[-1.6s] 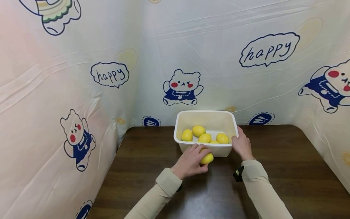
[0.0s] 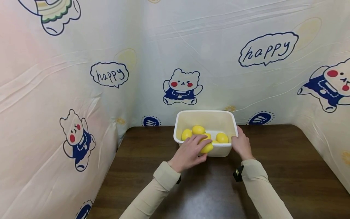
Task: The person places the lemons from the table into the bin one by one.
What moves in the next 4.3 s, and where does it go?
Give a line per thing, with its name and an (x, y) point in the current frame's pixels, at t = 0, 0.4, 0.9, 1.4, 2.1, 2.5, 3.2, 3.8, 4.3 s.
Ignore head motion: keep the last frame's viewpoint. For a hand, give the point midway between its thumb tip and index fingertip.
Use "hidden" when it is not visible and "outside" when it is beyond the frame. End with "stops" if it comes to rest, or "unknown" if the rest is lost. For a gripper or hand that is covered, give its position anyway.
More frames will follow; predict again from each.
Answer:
yellow lemon: (206, 147) (206, 145) (207, 142) (207, 139) (208, 135) (209, 135) (215, 134) (216, 133) (220, 136)
left hand: (204, 148) (204, 146) (205, 143) (205, 140) (207, 137) (208, 136) (214, 134) (215, 133) (210, 128)

